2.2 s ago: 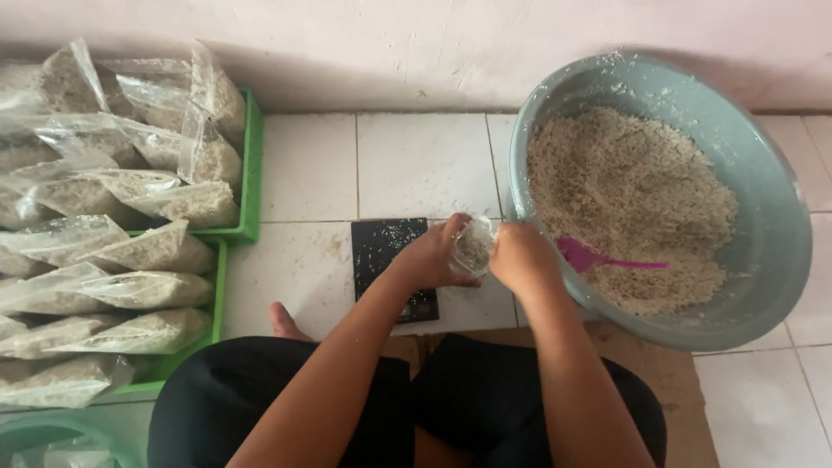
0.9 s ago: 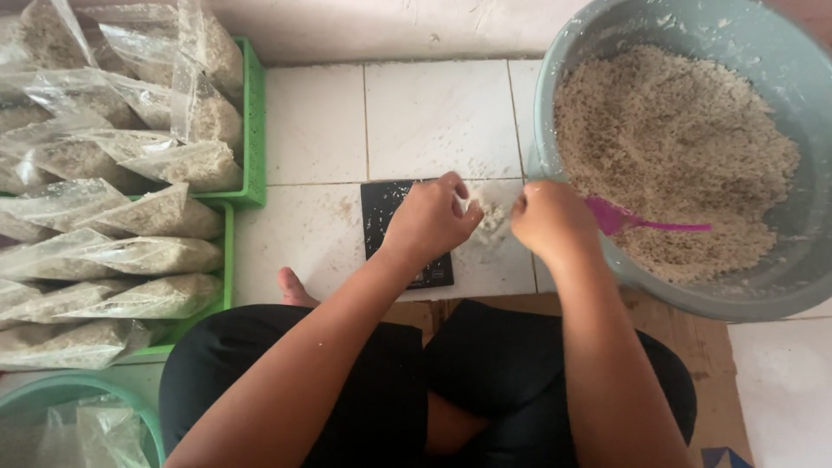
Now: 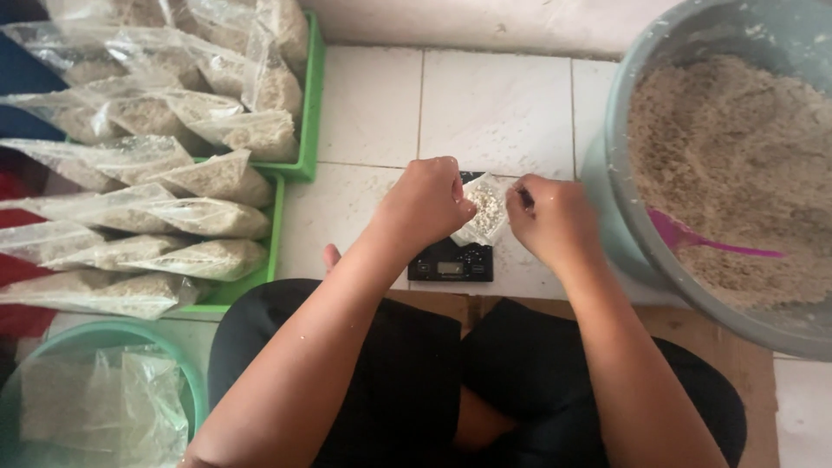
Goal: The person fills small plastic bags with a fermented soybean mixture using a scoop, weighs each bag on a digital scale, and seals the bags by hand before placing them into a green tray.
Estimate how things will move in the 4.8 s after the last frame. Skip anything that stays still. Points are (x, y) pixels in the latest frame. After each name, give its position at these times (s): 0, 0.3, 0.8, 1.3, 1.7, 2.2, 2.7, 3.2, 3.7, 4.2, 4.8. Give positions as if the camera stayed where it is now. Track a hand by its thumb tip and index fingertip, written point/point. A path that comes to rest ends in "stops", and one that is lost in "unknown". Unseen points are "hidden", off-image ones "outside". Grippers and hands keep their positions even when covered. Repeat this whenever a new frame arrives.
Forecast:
small clear plastic bag of soybean mixture: (484, 211) (468, 217) (471, 218) (464, 220) (515, 216) (537, 233) (501, 215) (462, 222) (464, 223) (465, 222) (497, 220)
left hand: (460, 203)/(454, 204) (469, 203)/(434, 185) (469, 198)/(432, 189) (460, 204)/(424, 199) (490, 202)/(481, 214) (535, 216)/(506, 227) (479, 202)/(466, 212) (451, 211)/(425, 212) (463, 210)/(429, 208) (469, 212)/(429, 208) (474, 211)/(465, 225)
right hand: (513, 196)/(516, 199) (487, 192)/(500, 190) (493, 194)/(502, 194) (483, 203)/(493, 196) (543, 203)/(545, 200) (568, 218)/(567, 219) (530, 203)/(529, 199) (479, 209)/(492, 203) (484, 212)/(497, 205) (485, 213)/(495, 203) (529, 211)/(527, 205)

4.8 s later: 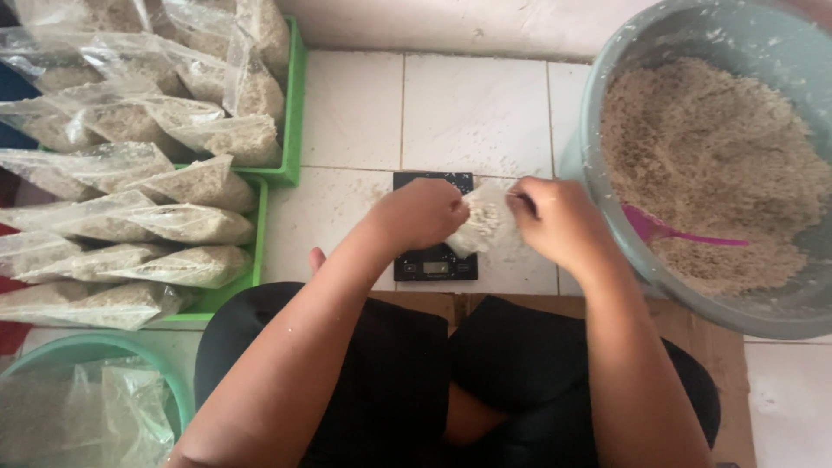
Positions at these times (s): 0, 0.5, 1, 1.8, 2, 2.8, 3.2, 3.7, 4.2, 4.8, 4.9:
small clear plastic bag of soybean mixture: (481, 218) (525, 229) (523, 224) (479, 224) (452, 221) (447, 225) stops
left hand: (459, 210)/(451, 224) (512, 221)/(489, 231) (504, 217)/(488, 224) (454, 211)/(445, 224) (426, 206)/(421, 219) (437, 210)/(409, 215) (435, 210)/(405, 215) (422, 214)/(402, 228) (431, 211)/(408, 221) stops
right hand: (512, 209)/(509, 203) (550, 219)/(548, 215) (550, 214)/(553, 218) (511, 210)/(509, 216) (483, 213)/(482, 211) (466, 215)/(474, 209) (464, 215)/(472, 209) (465, 215)/(472, 212) (468, 207)/(476, 205) (460, 212)/(475, 204) (460, 212)/(474, 205)

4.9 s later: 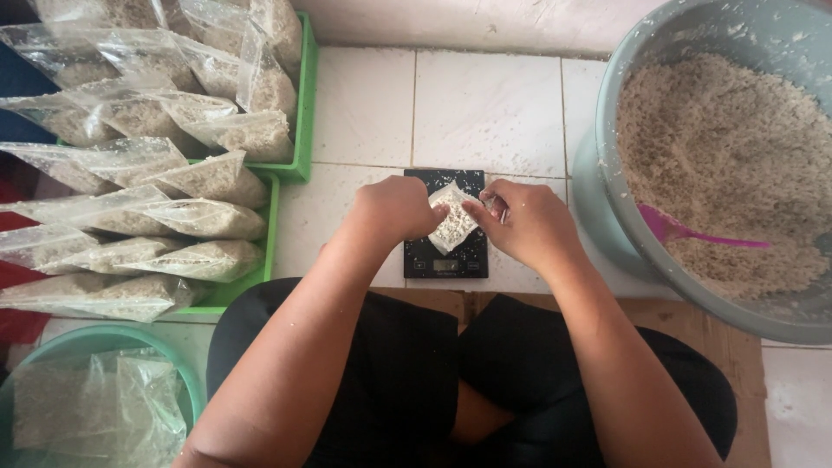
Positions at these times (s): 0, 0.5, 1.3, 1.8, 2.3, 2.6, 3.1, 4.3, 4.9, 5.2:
small clear plastic bag of soybean mixture: (452, 218) (470, 208) (556, 175) (578, 168) (528, 184) (473, 211) (458, 208) (456, 208) (470, 212) (528, 201)
left hand: (441, 208)/(413, 216) (476, 192)/(438, 214) (518, 231)/(507, 214) (508, 221)/(512, 212) (460, 189)/(460, 184) (474, 183)/(442, 194) (437, 187)/(431, 194) (438, 196)/(421, 215) (453, 196)/(444, 213) (505, 182)/(495, 200)
right hand: (471, 208)/(485, 201) (497, 194)/(495, 207) (624, 148)/(601, 168) (655, 143)/(631, 163) (567, 172)/(559, 193) (506, 193)/(503, 207) (482, 188)/(483, 199) (481, 189)/(488, 190) (501, 194)/(506, 203) (570, 181)/(576, 194)

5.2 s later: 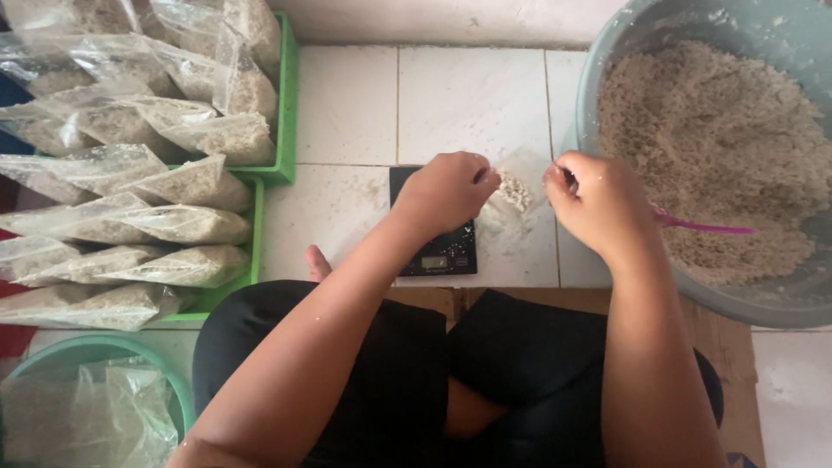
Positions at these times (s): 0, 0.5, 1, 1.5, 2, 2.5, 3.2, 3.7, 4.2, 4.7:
small clear plastic bag of soybean mixture: (512, 195) (512, 205) (455, 205) (441, 206) (444, 207) (444, 206) (447, 206) (448, 209) (480, 208) (526, 223)
magenta plastic scoop: (667, 220) (667, 220) (667, 220) (667, 220) (667, 220) (667, 220) (667, 220) (667, 220) (667, 220) (649, 218)
left hand: (489, 177)/(480, 195) (495, 188)/(484, 201) (432, 186)/(431, 201) (429, 188)/(406, 199) (441, 190)/(412, 205) (430, 193)/(410, 205) (436, 189)/(411, 197) (442, 190)/(417, 197) (460, 192)/(443, 210) (511, 204)/(498, 224)
right hand: (553, 174)/(560, 186) (543, 186)/(550, 194) (490, 190)/(488, 193) (465, 192)/(477, 187) (467, 190)/(479, 185) (467, 185)/(476, 183) (472, 183)/(481, 179) (473, 184)/(480, 181) (607, 135)/(601, 131) (671, 230)/(678, 233)

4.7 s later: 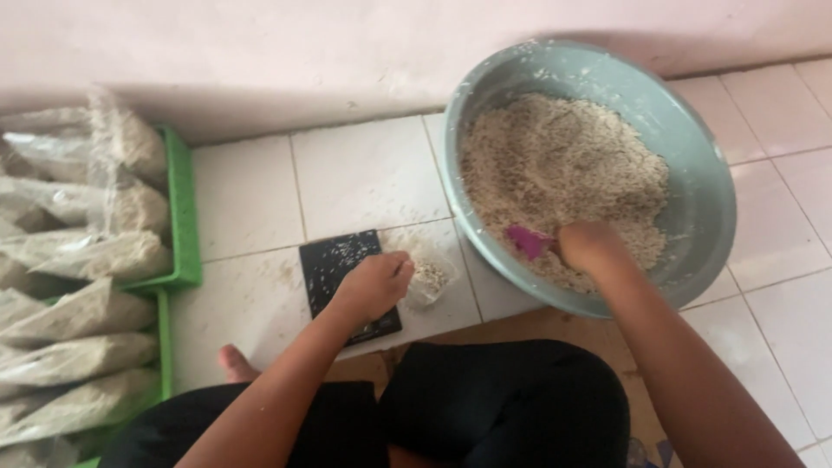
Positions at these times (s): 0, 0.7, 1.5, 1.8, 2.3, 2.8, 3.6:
magenta plastic scoop: (539, 243) (546, 237) (550, 218) (506, 237) (481, 252) (448, 254) (535, 237)
left hand: (409, 262)/(404, 282) (413, 264)/(406, 283) (426, 259)/(407, 279) (423, 259)/(406, 276) (425, 259)/(410, 274) (418, 262)/(406, 274) (412, 264)/(398, 279)
right hand: (559, 250)/(566, 249) (562, 238)/(562, 247) (576, 227)/(574, 239) (538, 253)/(539, 253) (510, 268)/(513, 264) (473, 261)/(476, 269) (556, 233)/(559, 244)

